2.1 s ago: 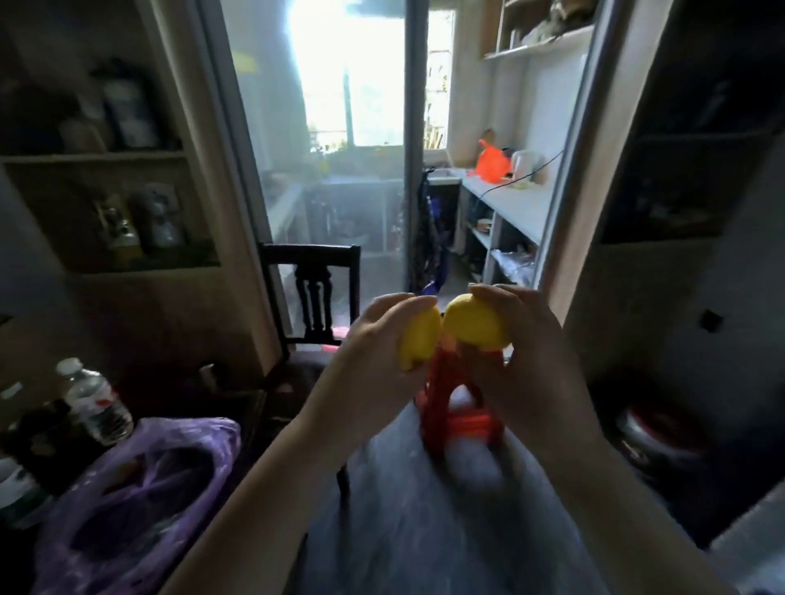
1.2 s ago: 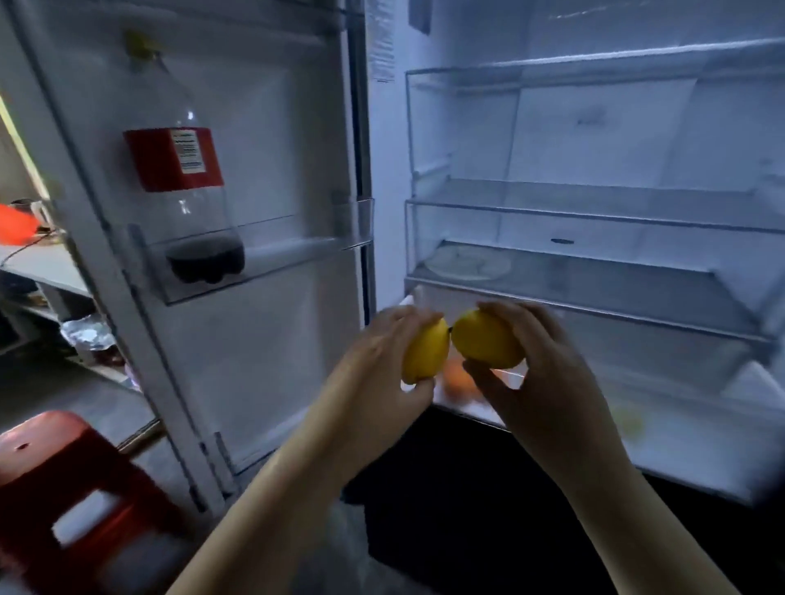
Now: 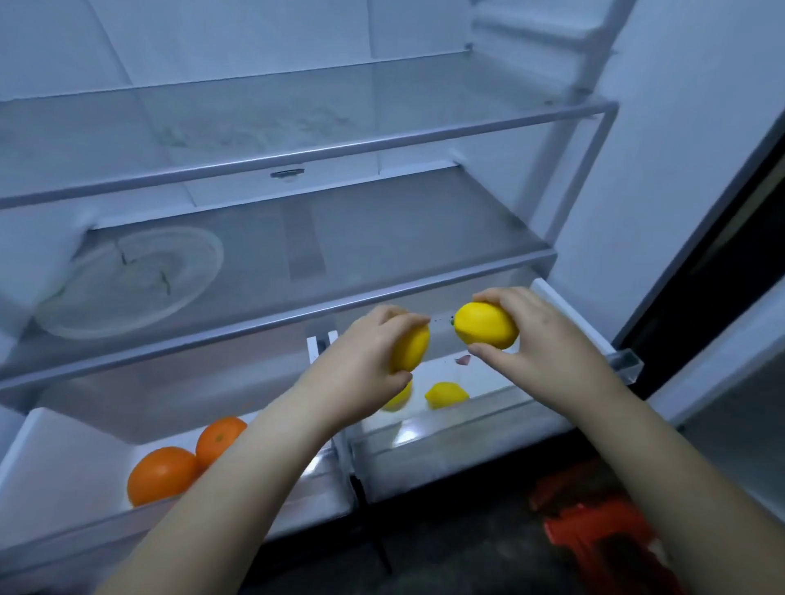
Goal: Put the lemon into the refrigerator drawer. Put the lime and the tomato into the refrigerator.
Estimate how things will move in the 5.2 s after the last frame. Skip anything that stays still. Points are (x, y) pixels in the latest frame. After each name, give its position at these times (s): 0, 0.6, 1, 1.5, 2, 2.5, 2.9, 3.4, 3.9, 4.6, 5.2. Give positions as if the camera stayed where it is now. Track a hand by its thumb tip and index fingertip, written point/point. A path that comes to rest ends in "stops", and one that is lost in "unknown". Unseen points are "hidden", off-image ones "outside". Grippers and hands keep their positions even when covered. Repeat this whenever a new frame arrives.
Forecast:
yellow lemon: (411, 347) (441, 355) (443, 367) (437, 378) (428, 381) (428, 381) hidden hidden hidden hidden hidden
yellow lemon: (485, 325) (479, 337) (465, 364) (465, 371) (479, 360) hidden hidden hidden hidden hidden hidden
left hand: (404, 366)/(428, 311) (438, 359)/(450, 327) (444, 363)/(450, 337) (435, 382)/(446, 349) (445, 357)/(451, 328) (350, 313)/(323, 288) outside unknown
right hand: (472, 345)/(473, 301) (477, 353)/(477, 328) (472, 375)/(462, 360) (472, 380)/(460, 360) (447, 344)/(443, 323) (367, 312)/(349, 275) outside/(20, 511) unknown

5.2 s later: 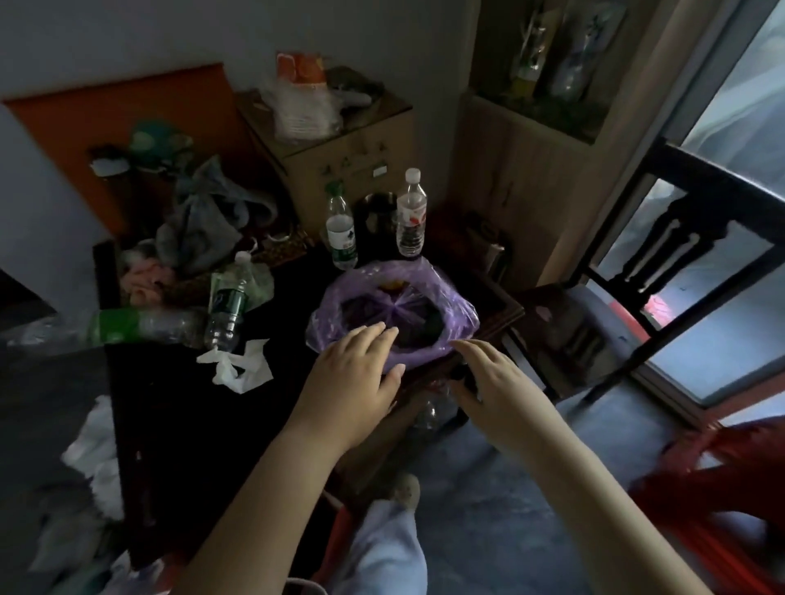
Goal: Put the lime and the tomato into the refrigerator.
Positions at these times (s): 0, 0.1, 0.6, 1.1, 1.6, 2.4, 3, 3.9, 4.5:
green lime: hidden hidden hidden (378, 346) (381, 342) (424, 238) (517, 253) hidden hidden
green lime: hidden hidden hidden hidden (436, 320) (484, 235) (639, 315) hidden hidden
left hand: (403, 362)/(397, 323) (401, 338)/(396, 306) (383, 329)/(386, 318) (383, 354)/(376, 330) (398, 353)/(372, 333) (437, 250)/(427, 222) (518, 291)/(535, 216) unknown
right hand: (447, 377)/(449, 332) (439, 351)/(438, 315) (421, 327)/(417, 309) (436, 329)/(432, 303) (440, 331)/(436, 304) (477, 252)/(488, 212) (597, 321)/(672, 275) unknown

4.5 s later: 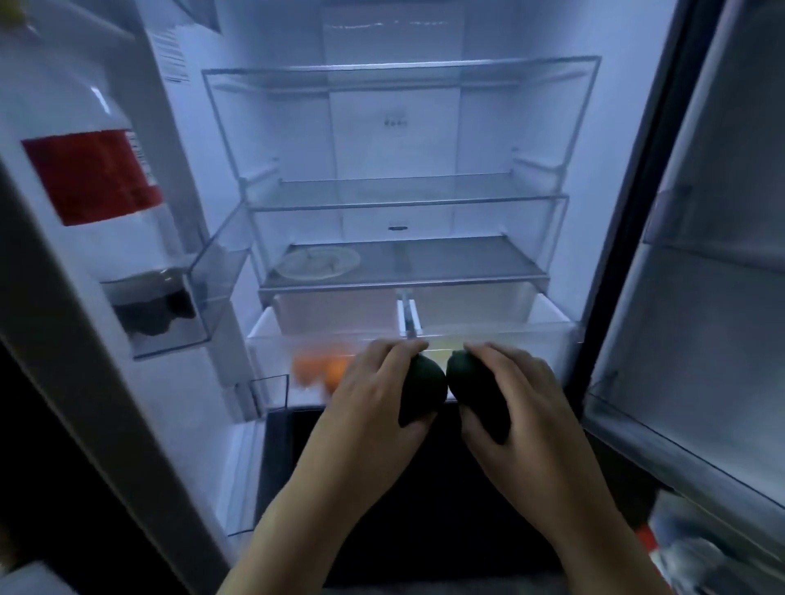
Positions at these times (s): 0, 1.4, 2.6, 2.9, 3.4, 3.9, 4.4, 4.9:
green lime: (422, 386) (479, 255) (484, 240) hidden hidden hidden hidden hidden
green lime: (475, 383) (510, 255) (504, 250) (504, 250) hidden hidden hidden hidden
left hand: (427, 413)/(431, 340) (484, 260)/(480, 237) (485, 245)/(470, 227) (446, 226)/(424, 211) (370, 286)/(328, 279) outside unknown
right hand: (463, 409)/(465, 348) (504, 260)/(509, 243) (496, 237)/(497, 224) (452, 218)/(448, 202) (378, 262)/(352, 250) outside unknown

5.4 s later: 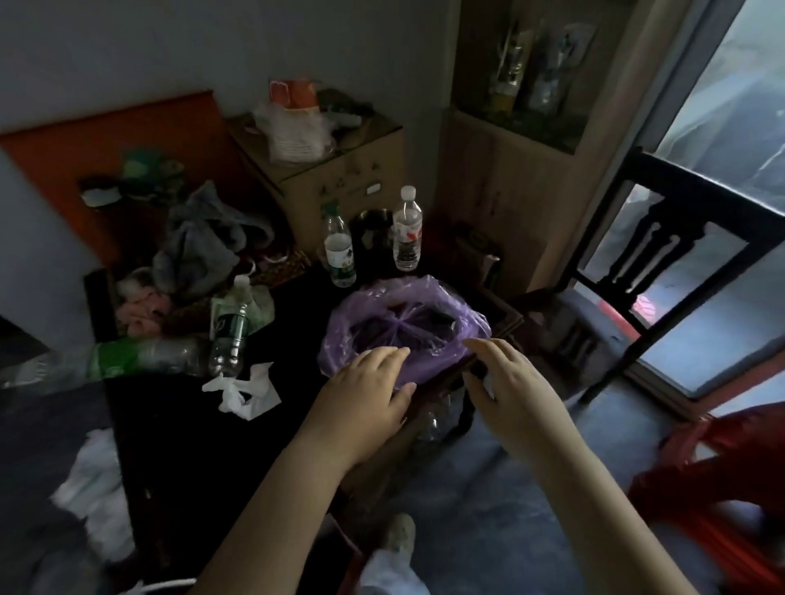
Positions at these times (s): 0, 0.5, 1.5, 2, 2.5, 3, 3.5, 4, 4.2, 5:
green lime: hidden hidden (442, 302) (442, 301) (441, 283) (471, 268) (760, 359) hidden hidden hidden
red tomato with green top: hidden hidden (404, 273) (401, 287) (409, 274) (437, 263) (668, 309) outside hidden hidden
left hand: (414, 373)/(411, 333) (398, 315)/(397, 303) (405, 282)/(401, 262) (404, 298)/(397, 272) (415, 283)/(404, 253) (439, 278)/(439, 232) (656, 350)/(694, 261) unknown
right hand: (465, 372)/(463, 339) (420, 322)/(420, 303) (443, 303)/(441, 286) (443, 311)/(443, 291) (440, 293)/(441, 273) (467, 285)/(479, 254) (723, 373)/outside unknown

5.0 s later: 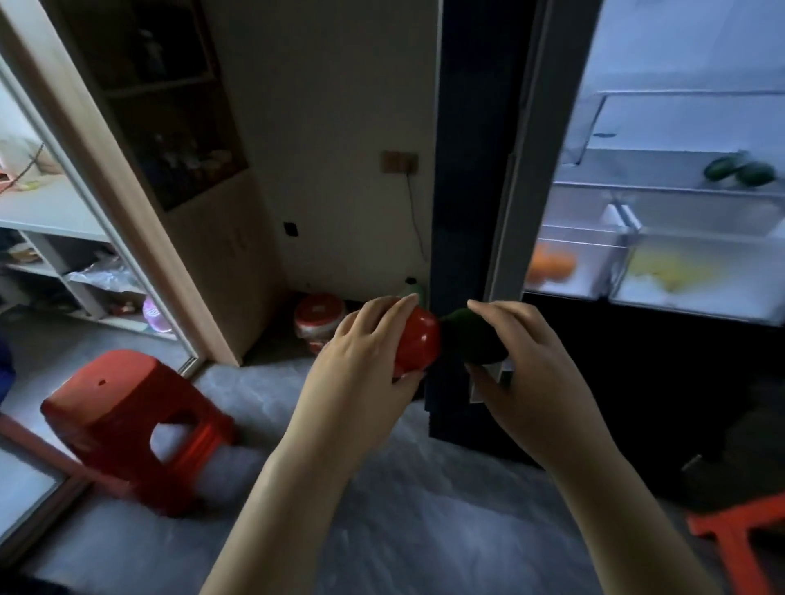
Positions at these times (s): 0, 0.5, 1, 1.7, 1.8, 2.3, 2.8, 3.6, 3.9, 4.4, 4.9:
green lime: (472, 336) outside outside (758, 167) (744, 161) (696, 162) (685, 173) stops
red tomato with green top: (415, 340) (780, 325) outside (716, 170) (704, 165) (681, 142) (689, 137) (742, 67) (739, 70) stops
left hand: (424, 368)/(414, 292) outside outside (713, 183)/(732, 143) (701, 178)/(718, 139) (687, 150)/(699, 114) (697, 146)/(712, 106) (741, 82)/(761, 46) (744, 81)/(757, 51) (752, 76)/(761, 54) (756, 82)/(767, 49)
right hand: (468, 366)/(473, 305) outside outside (759, 182)/(763, 147) (746, 172)/(748, 141) (697, 166)/(700, 146) (690, 174)/(689, 156) (692, 174)/(695, 151) (690, 175)/(694, 151) (687, 174)/(692, 151) (697, 170)/(706, 145)

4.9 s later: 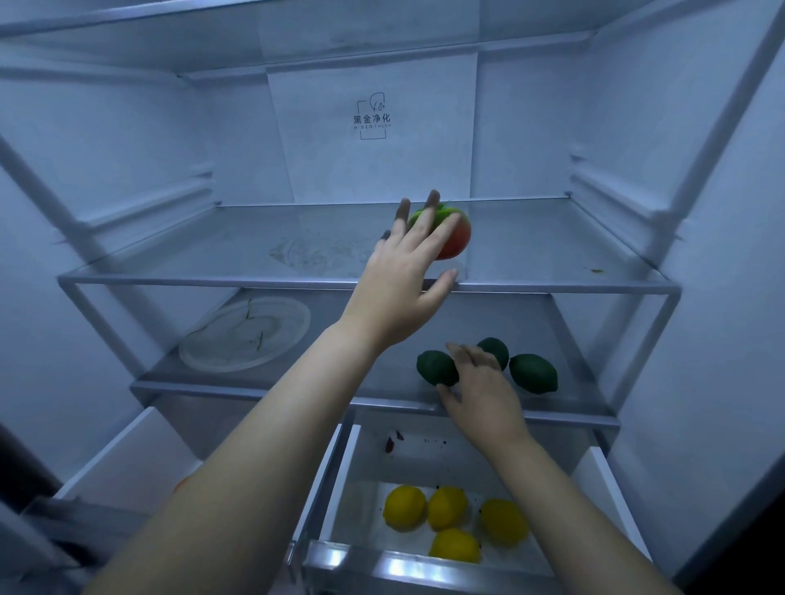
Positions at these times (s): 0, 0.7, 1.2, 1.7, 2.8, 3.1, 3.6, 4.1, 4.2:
clear refrigerator drawer with oranges: (166, 503) (166, 503) (166, 503) (166, 503) (166, 503) (186, 510) (192, 507) (214, 477) (216, 475)
clear refrigerator drawer with lemons: (472, 528) (472, 528) (472, 528) (472, 528) (472, 528) (489, 532) (489, 534) (490, 509) (492, 502)
left hand: (454, 269)/(456, 213) (360, 387)/(357, 325) (257, 537)/(269, 456) outside/(280, 543) outside/(293, 526) outside/(298, 519) (267, 572)/(246, 505) (281, 514)/(263, 455) (283, 511)/(266, 451)
right hand: (438, 381)/(451, 335) (393, 423)/(401, 374) (314, 537)/(329, 482) outside/(331, 555) (347, 581)/(341, 541) (349, 556)/(342, 516) (355, 577)/(396, 513) (364, 518)/(402, 473) (368, 519)/(403, 467)

